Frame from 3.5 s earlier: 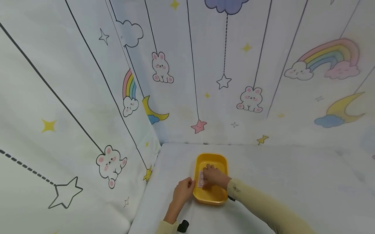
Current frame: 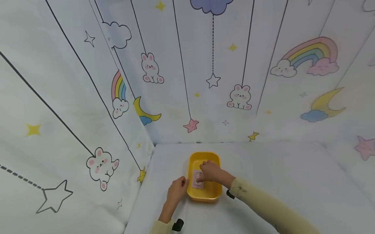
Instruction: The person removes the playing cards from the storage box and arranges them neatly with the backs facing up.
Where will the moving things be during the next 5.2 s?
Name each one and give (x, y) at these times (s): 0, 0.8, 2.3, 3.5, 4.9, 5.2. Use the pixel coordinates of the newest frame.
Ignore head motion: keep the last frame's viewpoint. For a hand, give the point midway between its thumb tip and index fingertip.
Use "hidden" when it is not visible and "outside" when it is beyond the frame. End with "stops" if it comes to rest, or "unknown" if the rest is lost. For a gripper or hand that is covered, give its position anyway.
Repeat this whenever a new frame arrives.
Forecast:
pink-backed playing card: (198, 180) (196, 176) (249, 187) stops
pink-backed playing card: hidden hidden (198, 180) (196, 180) (261, 182) (263, 188)
right hand: (201, 176) (200, 171) (253, 184) (197, 181) (263, 177) (268, 184)

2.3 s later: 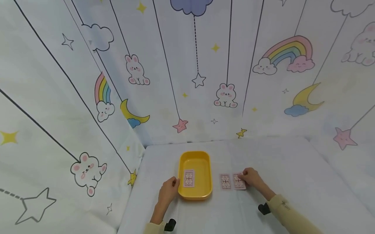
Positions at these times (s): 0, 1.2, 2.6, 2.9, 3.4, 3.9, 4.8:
pink-backed playing card: (189, 178) (188, 178) (251, 176) (253, 181) stops
right hand: (243, 178) (189, 179) (252, 171) (258, 177) (258, 178) (214, 167) (188, 175)

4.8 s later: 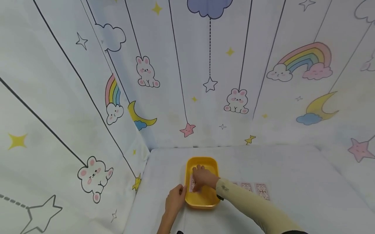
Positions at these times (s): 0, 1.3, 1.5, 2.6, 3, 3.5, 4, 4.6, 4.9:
pink-backed playing card: (193, 183) (273, 183) (284, 191) (279, 192) stops
right hand: (195, 181) (271, 177) (283, 185) (250, 174) (200, 185) (198, 182) (197, 178) stops

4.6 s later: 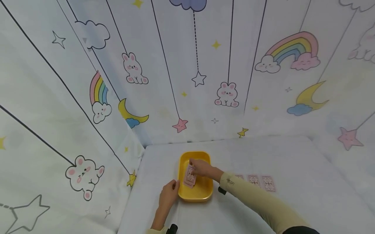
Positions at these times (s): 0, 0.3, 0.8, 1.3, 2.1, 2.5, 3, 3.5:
pink-backed playing card: (190, 175) (189, 176) (242, 164) (287, 185) (280, 185) stops
pink-backed playing card: hidden hidden (193, 176) (193, 176) (193, 176) (193, 176) (191, 176) (203, 168)
right hand: (191, 171) (189, 172) (242, 160) (286, 181) unknown

